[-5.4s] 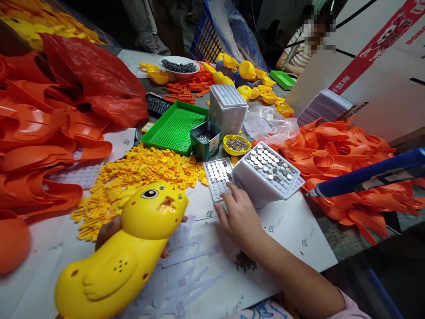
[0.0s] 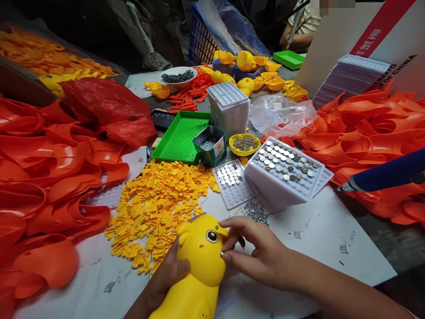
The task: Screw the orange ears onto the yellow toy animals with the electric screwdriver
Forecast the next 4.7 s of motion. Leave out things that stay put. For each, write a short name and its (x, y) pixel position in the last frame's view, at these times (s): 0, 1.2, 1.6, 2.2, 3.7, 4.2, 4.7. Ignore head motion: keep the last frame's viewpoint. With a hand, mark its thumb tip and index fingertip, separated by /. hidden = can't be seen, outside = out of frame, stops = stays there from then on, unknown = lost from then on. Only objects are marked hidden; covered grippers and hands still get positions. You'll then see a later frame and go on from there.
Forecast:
yellow toy duck: (196, 275) (193, 268) (190, 276) (161, 233) hidden hidden (169, 280)
small yellow battery cover: hidden hidden hidden hidden hidden (208, 240) (230, 228)
left hand: (190, 258)/(203, 225) (181, 253)/(204, 228) unknown
right hand: (225, 254)/(216, 227) (218, 299)/(205, 265) (225, 302)/(213, 263) outside/(204, 290) outside/(217, 279) (220, 264)/(204, 232) (230, 241)/(232, 224)

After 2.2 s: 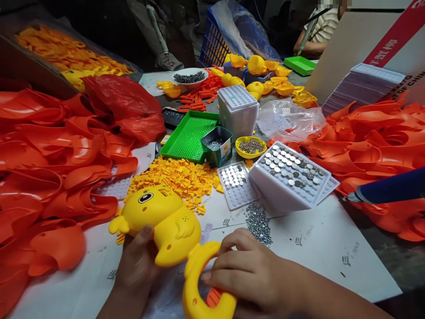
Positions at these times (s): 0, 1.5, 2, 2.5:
yellow toy duck: (166, 226) hidden hidden (171, 273)
small yellow battery cover: hidden hidden (210, 238) (232, 227)
right hand: (218, 316)/(204, 285) outside/(218, 275) (221, 261)/(206, 230) (232, 240)/(234, 224)

